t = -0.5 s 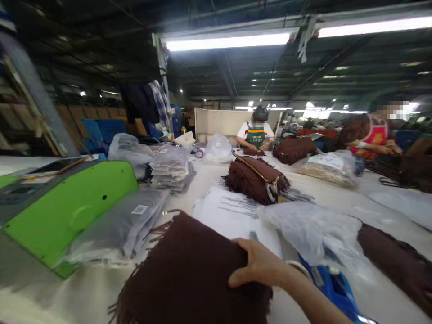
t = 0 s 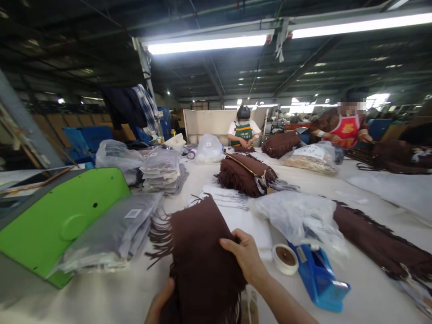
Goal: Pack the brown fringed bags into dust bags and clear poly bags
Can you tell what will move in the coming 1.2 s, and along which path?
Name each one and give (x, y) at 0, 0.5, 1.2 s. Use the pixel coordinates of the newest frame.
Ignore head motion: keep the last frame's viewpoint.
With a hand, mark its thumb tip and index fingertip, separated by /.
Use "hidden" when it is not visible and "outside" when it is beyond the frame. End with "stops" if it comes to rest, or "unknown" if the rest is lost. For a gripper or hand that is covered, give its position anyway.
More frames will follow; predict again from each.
brown fringed bag: (203, 261) (194, 250) (227, 285)
left hand: (187, 271)/(197, 266) (171, 248)/(190, 234) outside/(211, 299)
right hand: (221, 240)/(232, 245) (275, 297)/(275, 288) (216, 294)/(214, 271)

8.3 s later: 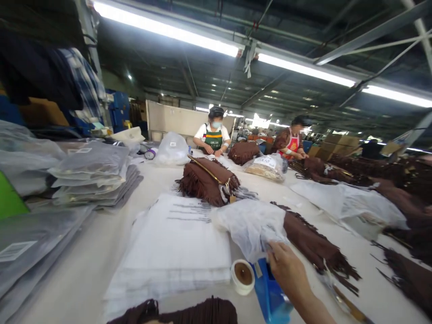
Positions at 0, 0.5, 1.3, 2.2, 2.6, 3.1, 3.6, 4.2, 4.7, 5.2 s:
brown fringed bag: (179, 314) (179, 314) (179, 314) outside outside outside outside outside stops
small clear plastic pouch: hidden (265, 246) outside outside outside hidden hidden hidden outside outside
frosted poly bag with printed text: (179, 238) (179, 238) (179, 238) (179, 238) (179, 238) (179, 238) (178, 234) (180, 229) stops
right hand: (272, 247)/(269, 243) (280, 249)/(274, 246) outside outside (186, 259)/(186, 255) (183, 252)/(185, 256) (185, 252)/(187, 255) (185, 242)/(191, 246) (193, 261)/(193, 259) (195, 240)/(197, 247)

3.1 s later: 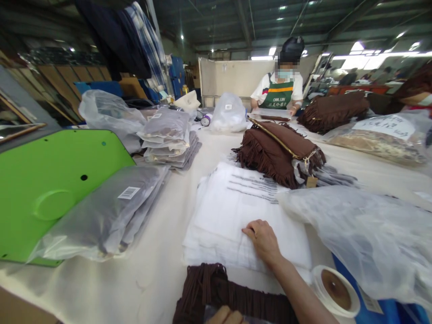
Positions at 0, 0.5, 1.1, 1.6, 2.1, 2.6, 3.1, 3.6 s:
brown fringed bag: (234, 309) (236, 303) (243, 314) stops
frosted poly bag with printed text: (243, 216) (243, 212) (247, 208) (246, 208) (249, 210) (247, 215) (248, 224) (249, 228)
right hand: (245, 229)/(248, 233) (248, 230)/(250, 234) (250, 222)/(257, 228) (258, 243)/(258, 241) (263, 224)/(264, 232) (305, 254)/(295, 240) (314, 277)/(319, 276) (306, 298)/(304, 295)

